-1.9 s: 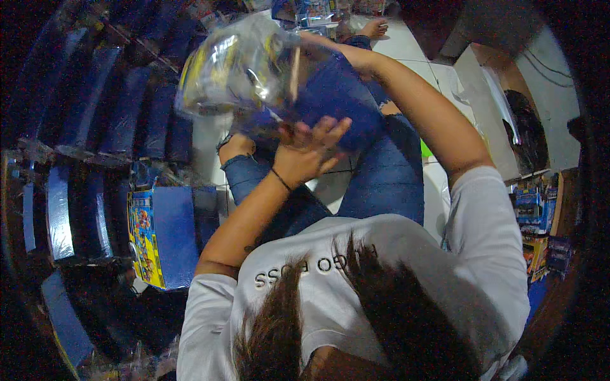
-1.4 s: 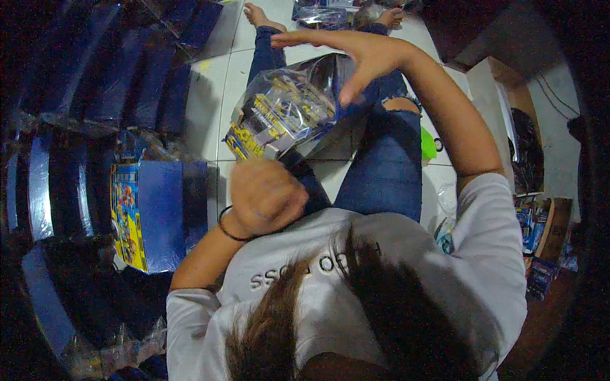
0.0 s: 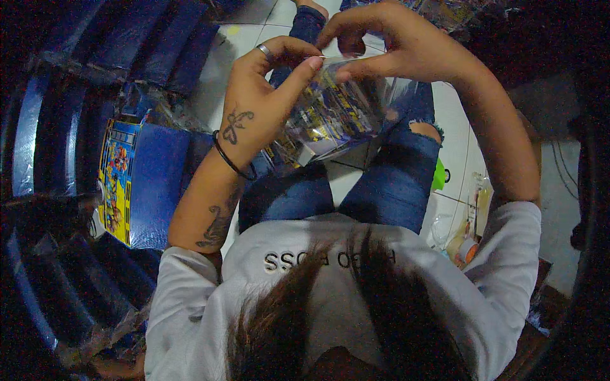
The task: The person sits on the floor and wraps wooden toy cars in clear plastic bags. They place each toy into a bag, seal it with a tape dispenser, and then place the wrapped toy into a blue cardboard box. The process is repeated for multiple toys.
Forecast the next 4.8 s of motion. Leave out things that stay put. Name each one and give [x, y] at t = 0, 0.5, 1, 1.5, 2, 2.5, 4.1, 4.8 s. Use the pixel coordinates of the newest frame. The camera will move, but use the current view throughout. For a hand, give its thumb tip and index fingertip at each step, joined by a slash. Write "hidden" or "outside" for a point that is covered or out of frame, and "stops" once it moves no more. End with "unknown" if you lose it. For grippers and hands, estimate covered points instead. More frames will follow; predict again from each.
bagged blue and yellow toy truck: [326, 114] [326, 117] [324, 117] [320, 118] [323, 118] [329, 120] [325, 120] [339, 121]
left hand: [324, 65]/[311, 40] [319, 63]/[303, 35] [322, 64]/[323, 70] [322, 67]/[323, 75] [323, 83]/[309, 67] [326, 91]/[314, 83] [306, 120]/[298, 114] [323, 100]/[320, 90]
right hand: [340, 62]/[328, 54] [318, 42]/[303, 7] [334, 65]/[332, 52] [341, 72]/[336, 56] [346, 78]/[340, 69] [345, 81]/[337, 67] [356, 102]/[344, 93] [362, 84]/[359, 76]

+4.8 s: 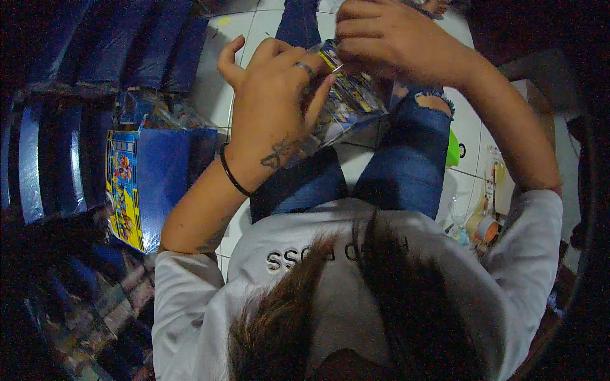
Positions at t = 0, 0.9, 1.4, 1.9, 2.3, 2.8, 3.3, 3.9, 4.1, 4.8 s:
bagged blue and yellow toy truck: [341, 103] [342, 104] [344, 97] [325, 105] [343, 104] [347, 103] [328, 101] [333, 115] [342, 107] [322, 103]
left hand: [322, 82]/[317, 71] [324, 84]/[316, 75] [328, 87]/[322, 76] [291, 131]/[281, 121] [327, 84]/[322, 73] [331, 86]/[323, 74] [305, 120]/[297, 110] [328, 87]/[318, 87] [331, 92]/[318, 85] [297, 130]/[300, 123]
right hand: [363, 60]/[358, 51] [359, 73]/[355, 62] [377, 65]/[368, 55] [363, 83]/[357, 72] [364, 77]/[360, 68] [362, 72]/[356, 63] [367, 86]/[365, 77] [361, 86]/[345, 76] [359, 90]/[345, 79] [364, 87]/[349, 69]

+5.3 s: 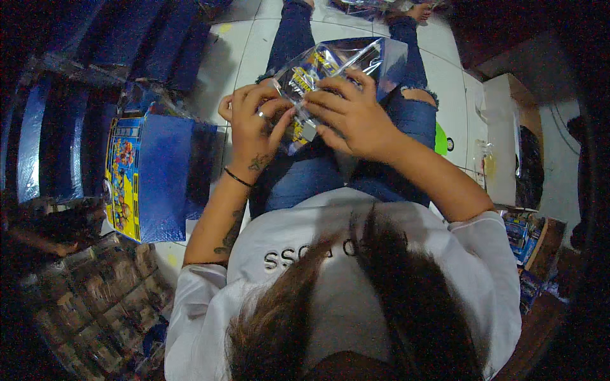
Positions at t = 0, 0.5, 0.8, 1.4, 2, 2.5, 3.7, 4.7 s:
bagged blue and yellow toy truck: [329, 81] [339, 78] [331, 82] [332, 92] [308, 93] [334, 87] [354, 58] [103, 195]
green and orange tape dispenser: [440, 141] [440, 141] [438, 128] [294, 46] [344, 90] [362, 150] [456, 153] [456, 153]
left hand: [293, 111]/[290, 102] [325, 133]/[320, 92] [331, 136]/[324, 94] [330, 144]/[328, 106] [331, 137]/[326, 106] [322, 133]/[321, 97] [305, 44]/outside [105, 223]/[83, 216]
right hand: [327, 127]/[313, 104] [390, 114]/[399, 88] [432, 133]/[446, 126] [281, 27]/[297, 15] [364, 91]/[348, 52] [372, 183]/[374, 149] [414, 65]/[393, 46] [267, 43]/[260, 42]

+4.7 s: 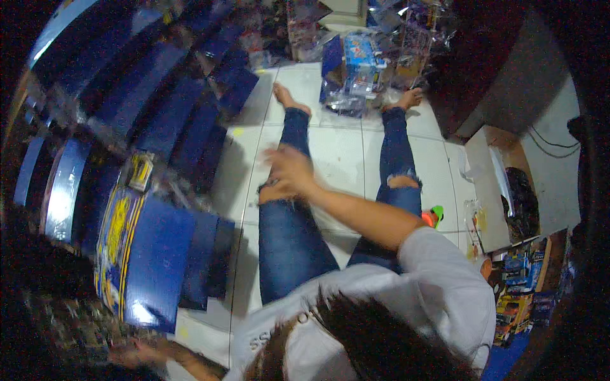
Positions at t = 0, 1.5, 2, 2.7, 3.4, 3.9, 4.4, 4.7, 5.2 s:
bagged blue Doraemon toy truck: hidden [378, 224] [338, 213] [333, 206] [349, 221] [353, 216] [422, 154] [408, 159] [339, 160]
left hand: [139, 276]/[116, 264] [271, 206]/[276, 205] [194, 193]/[205, 195] [206, 163]/[215, 171] [167, 169]/[184, 175] [168, 170]/[184, 183] [291, 138]/[258, 108] [377, 139]/[364, 111] [242, 120]/[254, 124]
right hand: [276, 156]/[270, 152] [539, 171]/[497, 183] [501, 199]/[487, 212] [418, 234]/[425, 153] [430, 245]/[432, 160] [465, 160]/[459, 181] outside/[452, 14] [293, 113]/[310, 105] [278, 89]/[283, 81]

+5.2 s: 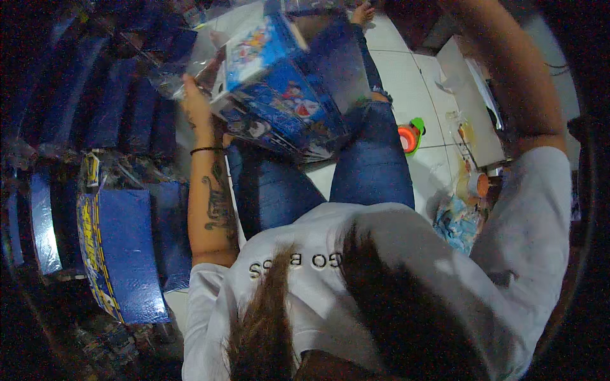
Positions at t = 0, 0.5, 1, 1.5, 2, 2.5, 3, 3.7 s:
bagged blue Doraemon toy truck: [291, 86] [267, 101] [264, 100] [267, 102] [269, 102] [282, 98] [311, 96] [262, 102]
left hand: [178, 78]/[194, 78] [175, 113]/[183, 103] [173, 127]/[170, 116] [177, 126]/[174, 117] [175, 128]/[179, 116] [172, 105]/[191, 102] [224, 125]/[240, 107] [174, 123]/[183, 115]
right hand: [185, 29]/[195, 20] [357, 78]/[334, 89] [371, 79]/[344, 89] [375, 79]/[345, 87] [374, 76]/[347, 90] [338, 72]/[340, 46] [391, 9]/[390, 1] [367, 71]/[335, 76]

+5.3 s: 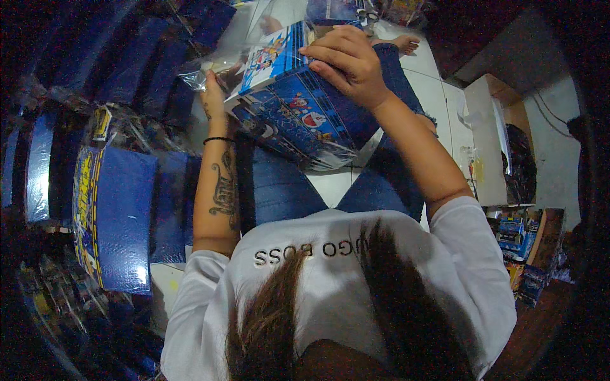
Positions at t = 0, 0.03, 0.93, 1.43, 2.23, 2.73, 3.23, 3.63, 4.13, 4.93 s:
green and orange tape dispenser: [432, 159] [432, 159] [432, 159] [432, 159] [432, 159] [432, 159] [432, 159] [432, 159] [455, 133] [352, 18]
bagged blue Doraemon toy truck: [297, 98] [297, 97] [295, 95] [296, 95] [349, 104] [337, 101] [349, 98] [344, 95] [351, 93] [346, 95]
left hand: [203, 73]/[210, 79] [202, 73]/[210, 79] [194, 94]/[198, 82] [187, 91]/[198, 84] [254, 108]/[267, 79] [389, 159]/[394, 117] [383, 135]/[352, 66] [378, 127]/[370, 89] [379, 134]/[372, 109] [378, 128]/[373, 99]
right hand: [309, 72]/[305, 54] [309, 70]/[305, 51] [405, 94]/[373, 98] [401, 95]/[378, 109] [440, 35]/[443, 21] [376, 36]/[373, 30] [398, 103]/[374, 79] [413, 104]/[414, 75] [462, 129]/[455, 127] [360, 20]/[353, 13]

